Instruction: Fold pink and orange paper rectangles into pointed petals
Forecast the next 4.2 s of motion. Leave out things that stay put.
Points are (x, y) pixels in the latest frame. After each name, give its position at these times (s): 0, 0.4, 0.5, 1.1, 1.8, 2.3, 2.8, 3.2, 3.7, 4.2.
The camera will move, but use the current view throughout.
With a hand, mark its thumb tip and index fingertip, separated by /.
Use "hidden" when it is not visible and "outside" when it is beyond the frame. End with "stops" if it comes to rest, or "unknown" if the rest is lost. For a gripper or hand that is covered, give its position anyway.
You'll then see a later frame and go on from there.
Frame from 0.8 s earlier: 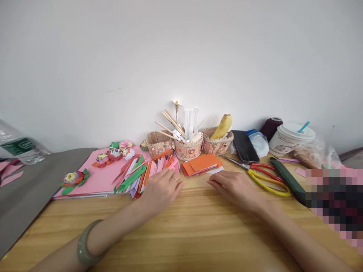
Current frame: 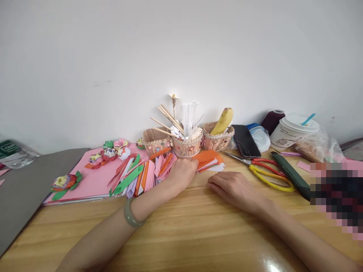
orange paper rectangle: (205, 158) (206, 158) (206, 157) (202, 160) (203, 160) (203, 162) (196, 193) (199, 198) (197, 195) (198, 192)
left hand: (196, 169)/(193, 164) (199, 173)/(197, 166) (199, 173)/(198, 167) (202, 177)/(200, 171) (200, 169)/(201, 171) (195, 171)/(197, 174) (185, 199)/(185, 203) (183, 199)/(185, 203) (181, 201)/(183, 199) (180, 198)/(182, 201)
right hand: (209, 182)/(212, 188) (209, 184)/(213, 190) (208, 184)/(213, 190) (207, 185)/(214, 191) (217, 165)/(213, 165) (212, 171)/(210, 174) (210, 194)/(213, 198) (211, 191)/(219, 199) (211, 192)/(219, 200) (208, 188)/(218, 199)

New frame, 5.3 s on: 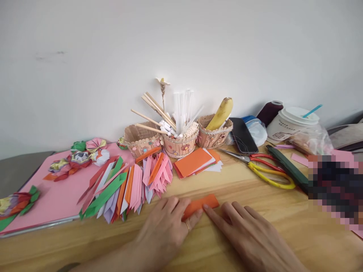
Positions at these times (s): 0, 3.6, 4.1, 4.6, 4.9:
orange paper rectangle: (200, 206) (197, 203) (197, 201) (197, 199) (193, 208)
right hand: (232, 226)/(207, 209) (225, 210)/(211, 198) unknown

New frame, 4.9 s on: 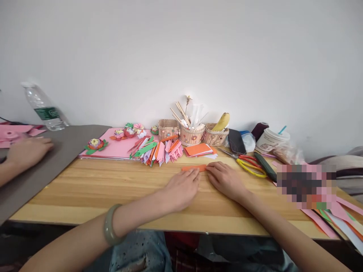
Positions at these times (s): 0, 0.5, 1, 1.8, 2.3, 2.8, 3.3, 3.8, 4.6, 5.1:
orange paper rectangle: (193, 168) (190, 163) (189, 166) (199, 166) (201, 165) (202, 165) (202, 167) (199, 166) (199, 167) (202, 161)
left hand: (199, 189)/(201, 179) (185, 177)/(191, 171) (187, 181)/(186, 172) (187, 167)/(192, 165) (197, 165)/(202, 166) (193, 166)/(200, 162) (193, 170)/(200, 162) (196, 169)/(200, 159) (193, 169)/(194, 164) (197, 167)/(197, 172)
right hand: (205, 175)/(203, 167) (197, 171)/(190, 169) (202, 170)/(195, 167) (204, 168)/(204, 170) (207, 174)/(200, 174) (203, 171)/(196, 170) (203, 171)/(196, 163) (202, 169)/(197, 156) (208, 166)/(200, 167) (208, 164)/(204, 171)

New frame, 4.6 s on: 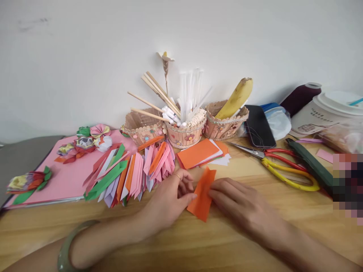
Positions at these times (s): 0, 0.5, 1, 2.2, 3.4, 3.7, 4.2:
orange paper rectangle: (202, 194) (207, 183) (208, 183) (209, 183) (216, 211) (216, 220) (216, 218)
left hand: (192, 195)/(193, 185) (199, 201)/(200, 202) (196, 208)/(197, 209) (197, 202)/(196, 202) (194, 206)/(202, 198) (195, 203)/(201, 197) (196, 202)/(201, 195)
right hand: (219, 202)/(205, 196) (220, 203)/(211, 201) (211, 197)/(214, 206) (218, 205)/(209, 207) (217, 198)/(215, 206) (215, 189)/(218, 194) (216, 194)/(210, 194)

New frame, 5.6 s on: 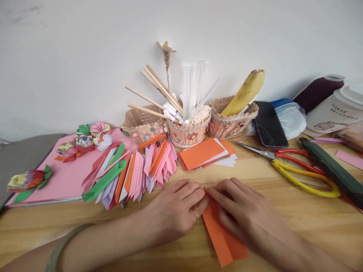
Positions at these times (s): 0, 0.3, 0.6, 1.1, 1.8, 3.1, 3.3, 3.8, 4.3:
orange paper rectangle: (221, 230) (221, 228) (222, 227) (217, 221) (217, 189) (215, 187) (217, 188) (226, 221) (225, 222)
left hand: (203, 208)/(207, 199) (203, 207)/(206, 200) (204, 206)/(206, 201) (201, 204)/(209, 195) (203, 213)/(208, 206) (206, 216)/(208, 207) (205, 211)/(204, 206) (204, 213)/(204, 209) (201, 209)/(207, 201)
right hand: (218, 202)/(208, 198) (224, 201)/(209, 197) (230, 204)/(221, 208) (231, 226)/(236, 243) (224, 206)/(225, 215) (225, 199)/(224, 208) (233, 212)/(221, 221) (223, 208)/(213, 209) (224, 192)/(225, 201)

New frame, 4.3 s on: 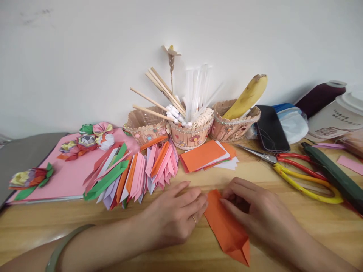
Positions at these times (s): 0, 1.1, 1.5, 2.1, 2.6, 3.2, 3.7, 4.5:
orange paper rectangle: (226, 225) (227, 228) (227, 229) (207, 186) (206, 186) (208, 192) stops
left hand: (202, 212)/(208, 204) (202, 212)/(209, 205) (203, 210)/(210, 204) (196, 200)/(195, 202) (195, 196)/(193, 200) (199, 203)/(195, 204) (197, 196)/(195, 203) (194, 193)/(194, 201)
right hand: (225, 195)/(226, 204) (225, 209)/(214, 209) (234, 209)/(220, 212) (231, 192)/(219, 187) (228, 196)/(221, 194) (229, 195)/(228, 204) (228, 193)/(229, 203) (222, 188)/(230, 198)

